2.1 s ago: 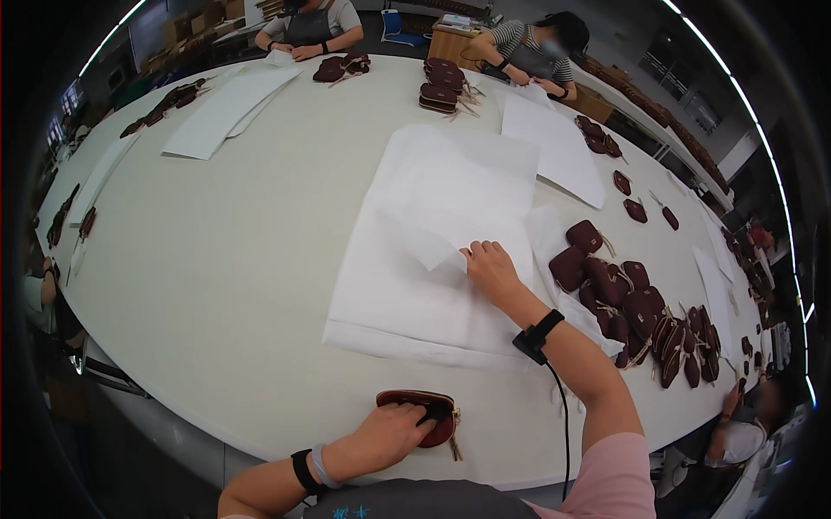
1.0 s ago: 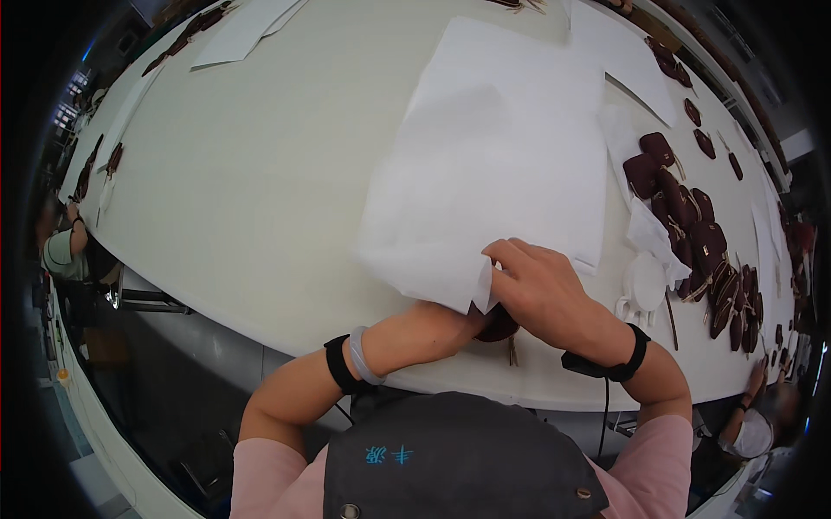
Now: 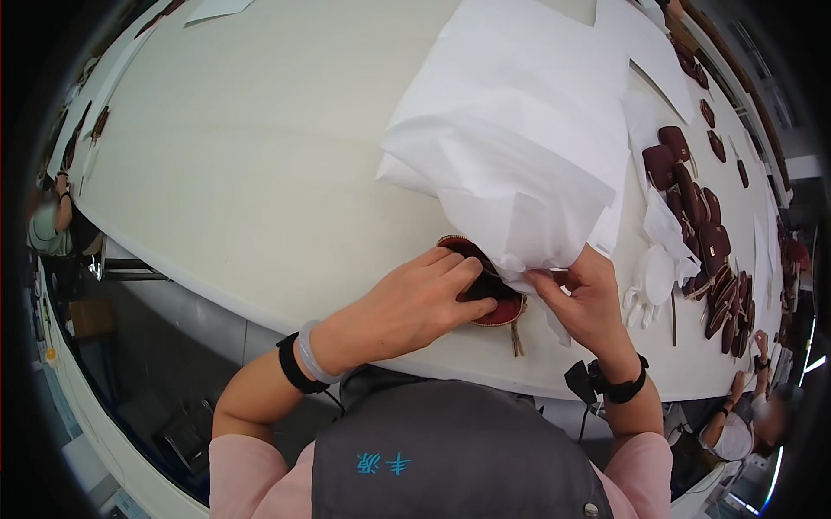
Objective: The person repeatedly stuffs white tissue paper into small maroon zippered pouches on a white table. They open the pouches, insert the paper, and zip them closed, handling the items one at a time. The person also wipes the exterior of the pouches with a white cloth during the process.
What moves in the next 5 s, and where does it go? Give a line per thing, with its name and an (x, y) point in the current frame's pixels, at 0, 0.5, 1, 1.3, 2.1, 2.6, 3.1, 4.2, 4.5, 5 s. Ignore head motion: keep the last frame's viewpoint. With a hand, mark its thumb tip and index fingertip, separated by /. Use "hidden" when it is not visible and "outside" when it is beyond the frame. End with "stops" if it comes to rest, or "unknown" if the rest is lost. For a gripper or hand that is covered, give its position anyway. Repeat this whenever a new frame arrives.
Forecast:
maroon zippered pouch: (487, 285) (485, 304) (468, 302) (463, 362) (462, 367) (460, 360) (455, 363) (463, 361) stops
white tissue paper sheet: (500, 182) (479, 181) (509, 172) (510, 222) (530, 255) (528, 260) (532, 273) (523, 282) (531, 282) (504, 236)
left hand: (455, 312)/(474, 300) (451, 296)/(464, 276) (437, 293)/(440, 291) (448, 350)/(444, 341) (463, 354)/(458, 342) (456, 353)/(450, 343) (456, 354)/(450, 344) (466, 339)/(451, 341) (465, 342)/(447, 341) (451, 367)/(461, 338)
right hand: (532, 274)/(525, 247) (502, 284)/(493, 269) (483, 346)/(472, 295) (483, 393)/(464, 350) (486, 405)/(468, 387) (482, 381)/(481, 372) (480, 398)/(465, 380) (474, 391)/(477, 382) (465, 392)/(474, 378) (514, 358)/(496, 343)

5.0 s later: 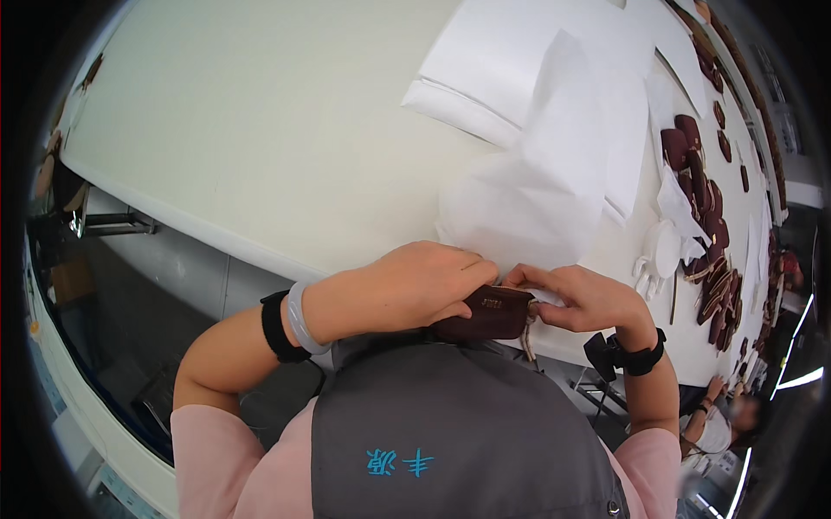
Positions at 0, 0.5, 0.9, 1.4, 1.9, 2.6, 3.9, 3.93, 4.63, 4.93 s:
maroon zippered pouch: (483, 315) (484, 310) (487, 310) (512, 308) (500, 305) (476, 320) (611, 143) (613, 141) (573, 186) (576, 201)
white tissue paper sheet: (532, 182) (516, 189) (509, 189) (507, 176) (537, 191) (554, 243) (697, 203) (703, 201) (667, 208) (685, 202)
left hand: (467, 318)/(480, 286) (502, 289)/(498, 279) (504, 264)/(493, 284) (509, 342)/(473, 338) (495, 315)/(478, 298) (490, 324)/(472, 292) (603, 188)/(573, 96) (603, 189)/(572, 96) (589, 184)/(588, 133) (595, 217)/(584, 144)
right hand: (532, 313)/(514, 296) (532, 308)/(541, 295) (512, 301)/(523, 289) (521, 295)/(536, 287) (539, 297)/(536, 275) (494, 339)/(509, 341) (601, 197)/(572, 187) (596, 195)/(571, 185) (552, 221)/(541, 216) (597, 246)/(603, 206)

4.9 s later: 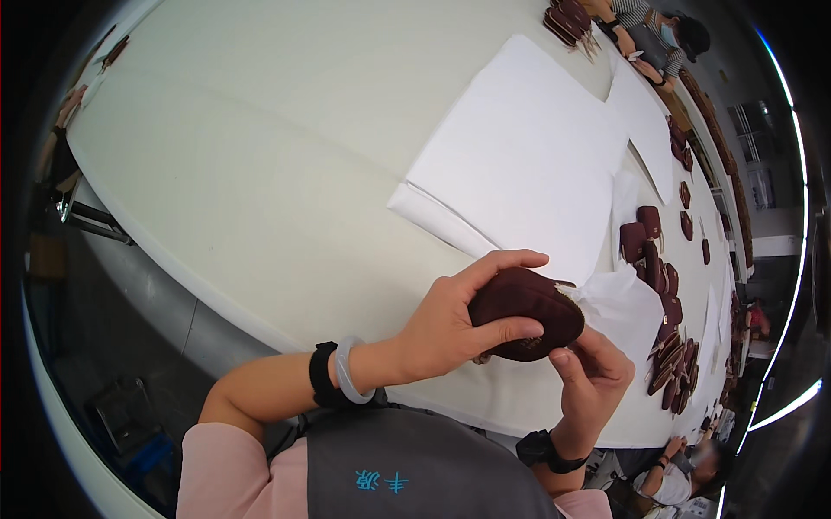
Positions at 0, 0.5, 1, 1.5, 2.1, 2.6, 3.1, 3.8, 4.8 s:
maroon zippered pouch: (526, 314) (492, 344) (481, 382) (475, 354) (508, 311) (537, 330) (557, 338) (524, 351) (432, 338)
white tissue paper sheet: (621, 315) (591, 327) (563, 367) (563, 347) (575, 293) (609, 333) (619, 328) (616, 332) (576, 333)
left hand: (538, 331)/(540, 266) (509, 393)/(534, 319) (502, 407)/(523, 381) (498, 375)/(516, 346) (519, 347)/(522, 253) (535, 371)/(566, 270) (553, 429)/(614, 286) (527, 382)/(551, 298) (462, 345)/(472, 313)
right hand: (540, 350)/(550, 316) (507, 369)/(478, 350) (479, 439)/(471, 380) (462, 381)/(454, 362) (547, 307)/(508, 275) (558, 348)/(535, 287) (579, 328)/(541, 285) (573, 378)/(523, 314) (452, 362)/(445, 339)

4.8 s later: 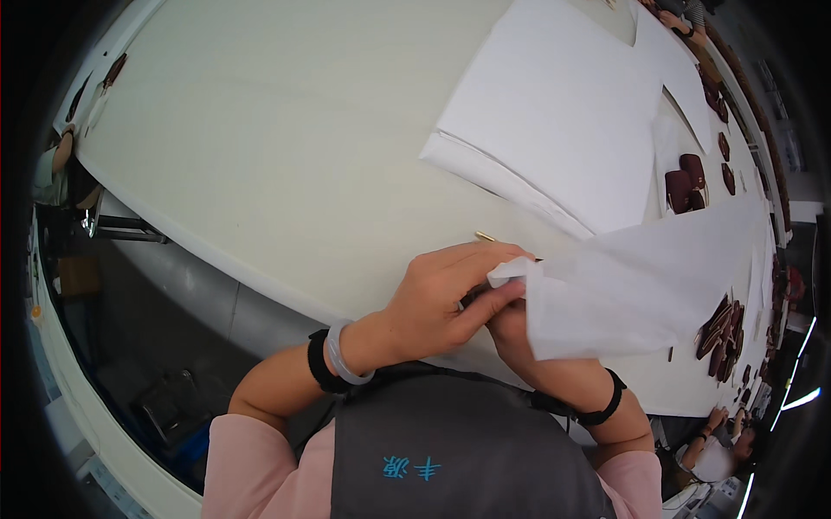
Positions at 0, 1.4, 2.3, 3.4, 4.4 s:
maroon zippered pouch: (478, 296) (469, 264) hidden (435, 253) (467, 254)
white tissue paper sheet: (630, 285) (493, 147) (474, 179) (509, 216) (506, 203)
left hand: (509, 301)/(518, 265) (459, 236)/(452, 210) (428, 273)/(421, 263) (438, 307)/(422, 260) (447, 231)/(436, 223)
right hand: (500, 321)/(492, 296) (451, 315)/(465, 305) (512, 252)/(512, 262) (531, 242)/(514, 236) (502, 283)/(505, 250)

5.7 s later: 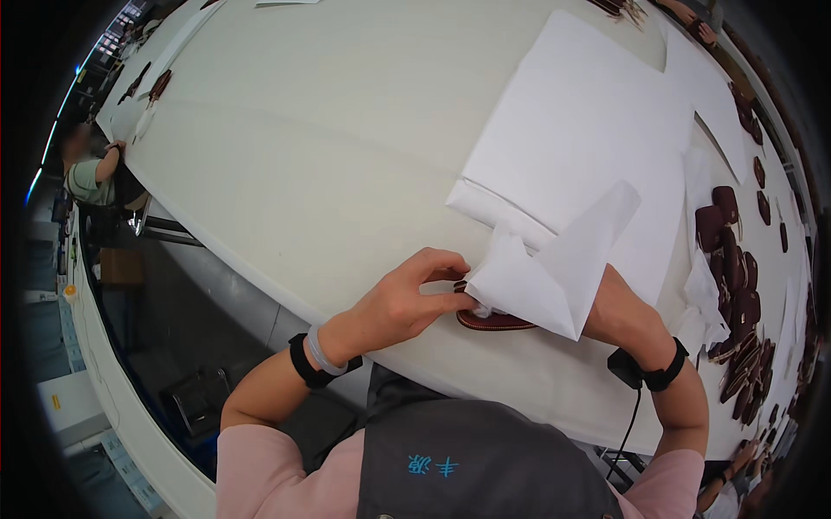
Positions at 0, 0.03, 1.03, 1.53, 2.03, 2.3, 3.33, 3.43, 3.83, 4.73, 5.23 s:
maroon zippered pouch: (496, 315) (495, 316) (488, 292) (480, 284) (487, 291) (494, 282) (504, 285) (501, 292) (489, 302) (523, 325) (543, 241)
white tissue paper sheet: (552, 270) (552, 271) (555, 268) (534, 229) (538, 238) (536, 224) (538, 240) (541, 249) (547, 281) (557, 258) (629, 243)
left hand: (451, 301)/(468, 299) (451, 300)/(467, 300) (469, 306)/(471, 285) (458, 298)/(463, 277) (461, 291)/(461, 286) (465, 286)/(476, 271) (469, 292)/(465, 274) (465, 297)/(462, 279) (457, 294)/(457, 277) (496, 321)/(498, 278) (530, 241)/(541, 224)
right hand: (550, 301)/(541, 287) (549, 300)/(541, 288) (561, 335)/(560, 316) (499, 327)/(479, 286) (494, 323)/(484, 287) (507, 315)/(496, 275) (532, 312)/(531, 293) (531, 308)/(528, 291) (522, 307)/(513, 283) (563, 319)/(544, 311) (558, 277)/(543, 275)

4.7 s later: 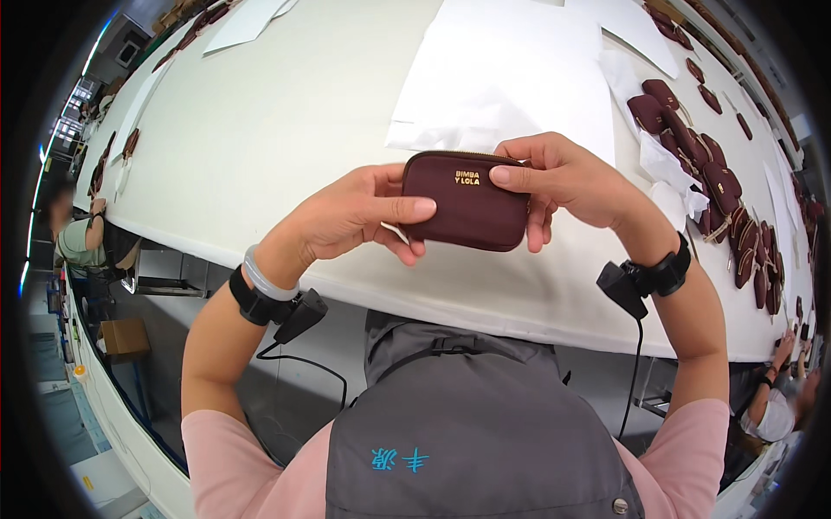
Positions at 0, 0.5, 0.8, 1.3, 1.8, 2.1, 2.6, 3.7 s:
maroon zippered pouch: (466, 200) (459, 126) (484, 126) (506, 125) (524, 111) (495, 108) (506, 131) (475, 182)
white tissue paper sheet: (470, 127) (537, 104) (563, 112) (587, 130) (584, 129) (557, 121) (551, 131) (548, 138)
left hand: (431, 189)/(436, 177) (444, 126)/(460, 123) (480, 135)/(467, 110) (520, 161)/(448, 68) (552, 180)/(472, 37) (514, 188)/(450, 58) (505, 236)/(488, 77) (476, 159)/(479, 115)
right hand: (492, 169)/(485, 188) (479, 144)/(471, 156) (493, 152)/(487, 154) (516, 188)/(490, 172) (533, 141)/(496, 147) (537, 132)/(495, 137) (527, 153)/(493, 150) (491, 228)/(488, 228)

